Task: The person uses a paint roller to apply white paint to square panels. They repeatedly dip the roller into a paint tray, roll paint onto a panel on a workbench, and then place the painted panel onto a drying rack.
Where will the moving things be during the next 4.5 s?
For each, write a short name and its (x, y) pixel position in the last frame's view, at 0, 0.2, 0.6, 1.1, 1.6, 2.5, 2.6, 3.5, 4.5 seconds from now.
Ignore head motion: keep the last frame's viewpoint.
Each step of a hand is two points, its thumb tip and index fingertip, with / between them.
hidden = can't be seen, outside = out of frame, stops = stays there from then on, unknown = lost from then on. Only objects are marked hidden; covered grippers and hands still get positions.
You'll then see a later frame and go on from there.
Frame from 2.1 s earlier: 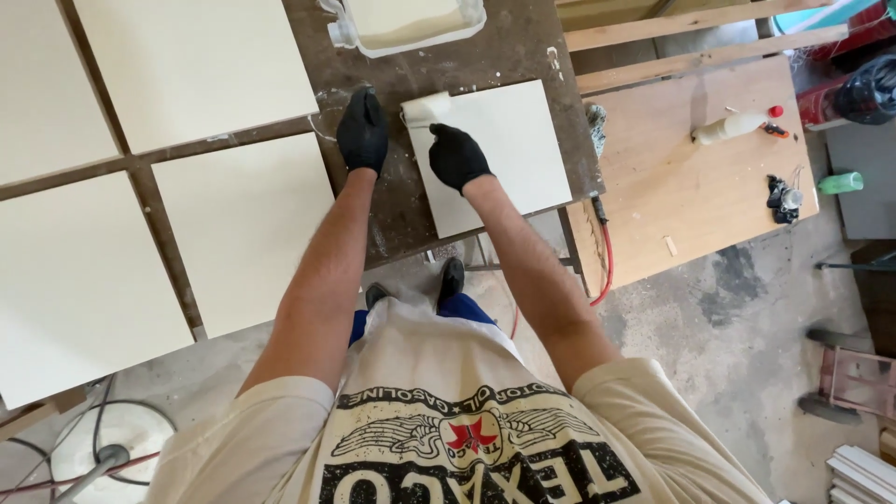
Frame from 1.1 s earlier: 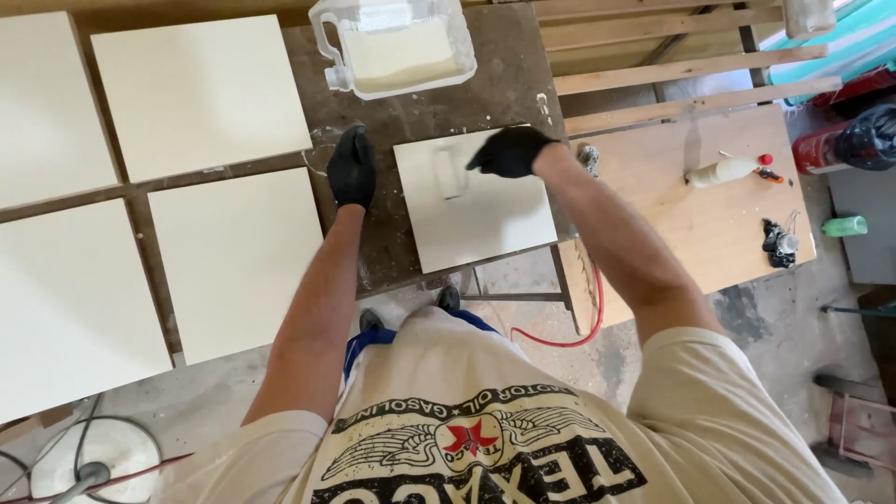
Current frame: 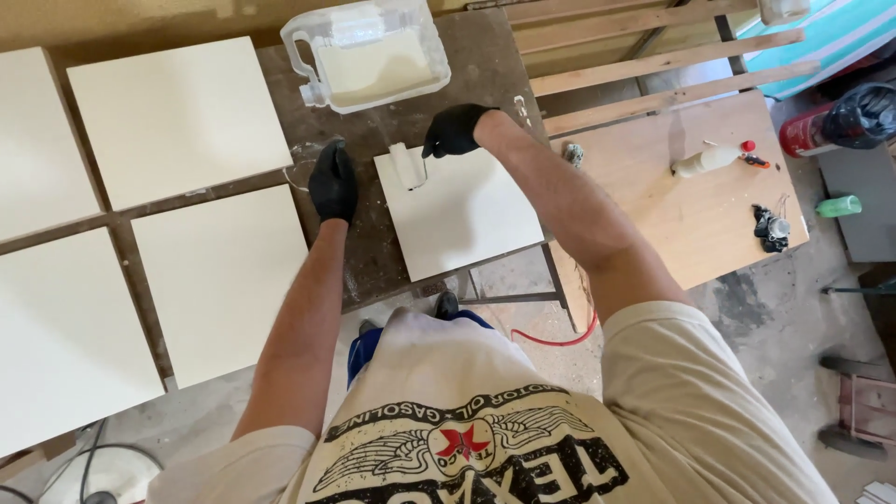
small paint roller: (406, 167) (491, 146) (431, 160) (452, 155) (450, 174) (458, 219) (433, 212) (439, 253) (431, 258)
right hand: (437, 152)/(433, 149) (515, 137)/(498, 138) (460, 159)/(455, 154) (476, 180)/(473, 172) (477, 204)/(473, 195) (489, 236)/(481, 228) (473, 232)/(459, 223) (490, 245)/(471, 246) (474, 255)/(459, 253)

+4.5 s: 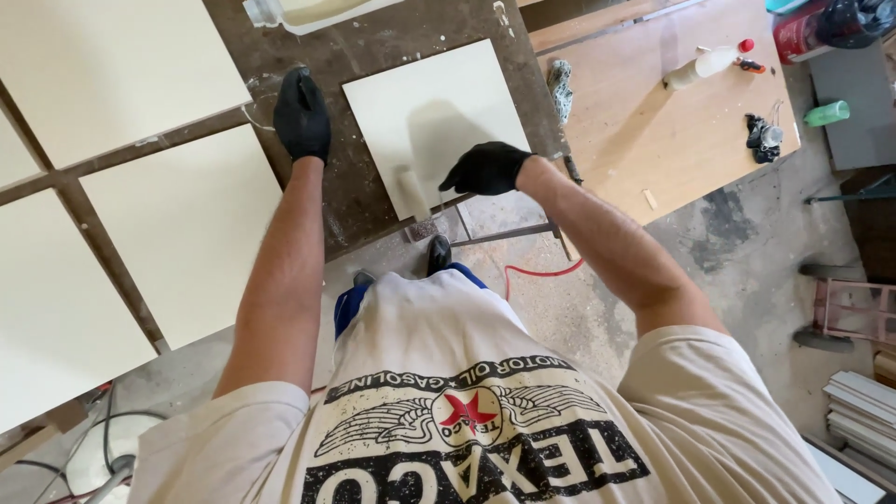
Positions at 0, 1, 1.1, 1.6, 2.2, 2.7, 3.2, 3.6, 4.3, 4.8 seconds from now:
small paint roller: (414, 196) (521, 156) (484, 165) (487, 162) (514, 159) (517, 164) (499, 159) (483, 75) (509, 139) (501, 101)
right hand: (460, 187)/(444, 188) (550, 150)/(539, 150) (528, 160)/(512, 157) (529, 151)/(513, 149) (519, 199)/(518, 175) (529, 194)/(521, 181) (510, 191)/(504, 176) (492, 111)/(487, 100) (517, 175)/(511, 162) (516, 140)/(509, 130)

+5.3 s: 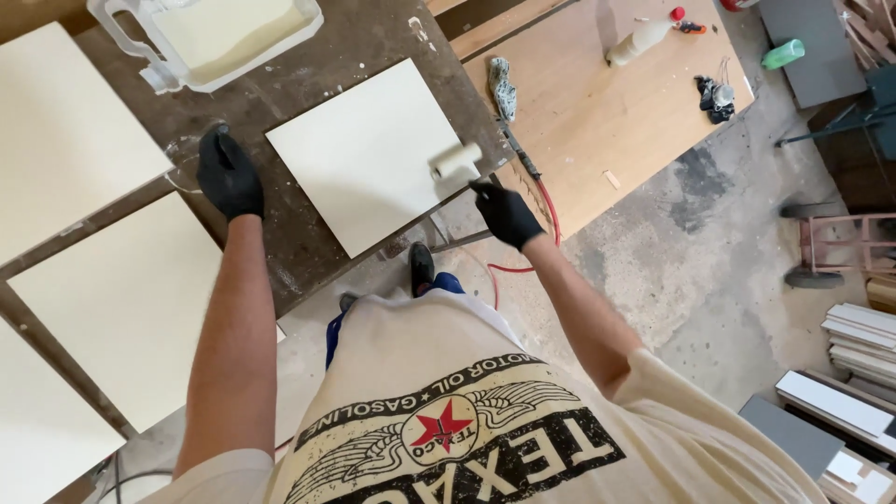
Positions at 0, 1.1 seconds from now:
right hand: (473, 197)/(466, 186) (460, 217)/(457, 199)

